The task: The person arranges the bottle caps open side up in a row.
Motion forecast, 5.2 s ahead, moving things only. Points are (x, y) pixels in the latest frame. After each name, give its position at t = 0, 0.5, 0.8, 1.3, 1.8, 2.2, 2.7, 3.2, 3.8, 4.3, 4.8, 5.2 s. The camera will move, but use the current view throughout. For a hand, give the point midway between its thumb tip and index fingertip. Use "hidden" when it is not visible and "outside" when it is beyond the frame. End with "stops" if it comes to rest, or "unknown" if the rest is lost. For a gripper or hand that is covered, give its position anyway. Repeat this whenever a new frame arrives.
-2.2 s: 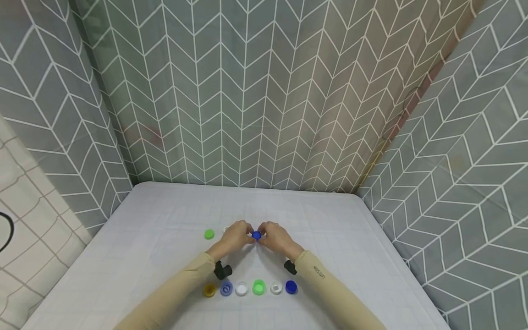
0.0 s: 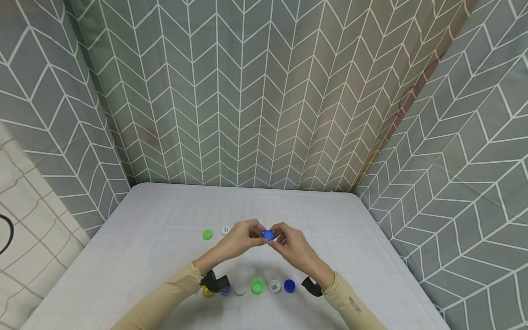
blue bottle cap: (269, 236) (270, 229) (270, 229) (272, 235) (284, 242) (297, 252) (304, 272) (304, 283) (304, 285) stops
left hand: (265, 240) (266, 233) (267, 233) (269, 239) (282, 246) (294, 257) (300, 279) (303, 290) (302, 294) (294, 284) (287, 275) (277, 266)
right hand: (267, 239) (269, 233) (270, 233) (271, 240) (282, 246) (296, 257) (303, 277) (304, 289) (301, 291) (292, 282) (285, 273) (282, 266)

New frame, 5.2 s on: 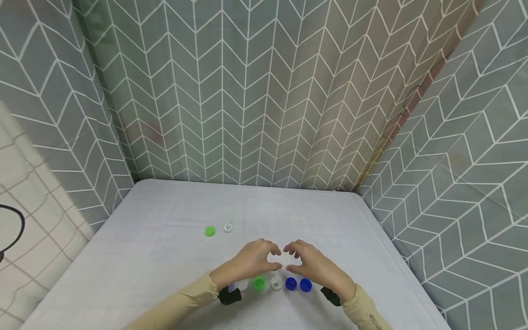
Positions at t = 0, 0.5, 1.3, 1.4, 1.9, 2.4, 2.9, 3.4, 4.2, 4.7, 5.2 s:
left hand: (280, 264) (258, 250) (219, 233) (217, 231) (212, 229) (223, 234) (224, 234) (224, 235) (226, 234) (228, 232) (231, 225)
right hand: (284, 263) (268, 253) (238, 238) (235, 236) (227, 230) (229, 230) (230, 233) (229, 234) (230, 232) (230, 229) (233, 224)

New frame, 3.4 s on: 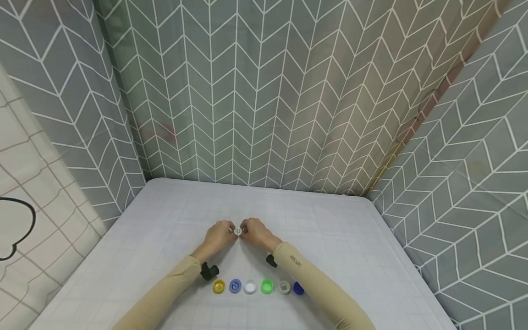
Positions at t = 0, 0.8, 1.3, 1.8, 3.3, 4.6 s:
white printed bottle cap: (238, 231) (240, 229) (241, 227) (244, 222) (250, 224) (288, 231)
left hand: (233, 236) (235, 234) (237, 233) (240, 226) (246, 228) (284, 236)
right hand: (238, 235) (239, 233) (239, 230) (242, 225) (248, 227) (285, 236)

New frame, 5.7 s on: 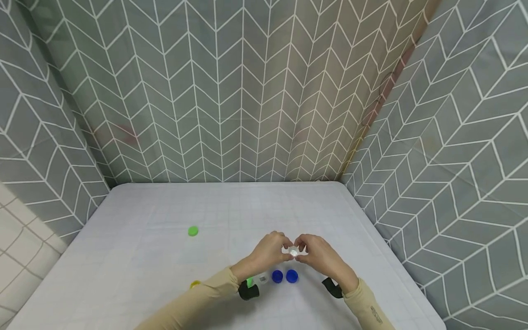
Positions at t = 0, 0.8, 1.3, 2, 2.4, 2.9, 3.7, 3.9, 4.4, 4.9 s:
white printed bottle cap: (294, 251) (305, 267) (307, 274) (307, 273) hidden hidden hidden hidden hidden (306, 274)
left hand: (292, 256) (302, 274) (304, 282) (304, 281) (285, 274) (229, 247) (178, 232) (178, 233) (182, 238) (186, 239)
right hand: (294, 256) (308, 273) (309, 280) (305, 278) (284, 259) (243, 241) (208, 231) (201, 231) (194, 234) (196, 238)

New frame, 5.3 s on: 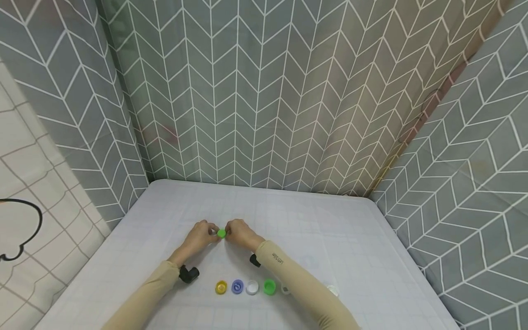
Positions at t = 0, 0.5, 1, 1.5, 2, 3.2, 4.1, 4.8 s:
lime green bottle cap: (222, 233) (222, 233) (225, 232) (232, 232) (242, 232) (256, 229) (258, 231) (266, 230)
left hand: (216, 238) (217, 238) (219, 237) (227, 238) (238, 237) (252, 232) (254, 234) (263, 235)
right hand: (222, 238) (223, 237) (225, 236) (232, 236) (241, 236) (254, 233) (256, 234) (266, 231)

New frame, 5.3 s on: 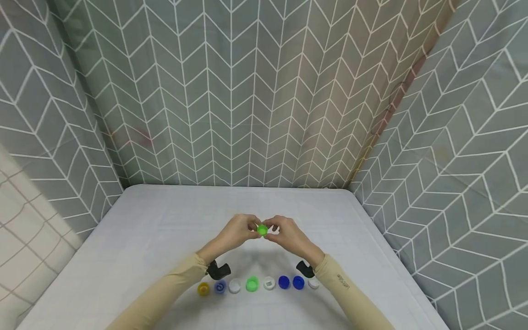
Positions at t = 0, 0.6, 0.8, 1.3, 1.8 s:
lime green bottle cap: (262, 229) (285, 236) (292, 241) (315, 256) (329, 272)
left hand: (260, 234) (283, 241) (290, 246) (314, 261) (325, 278)
right hand: (261, 233) (284, 241) (292, 245) (317, 261) (333, 276)

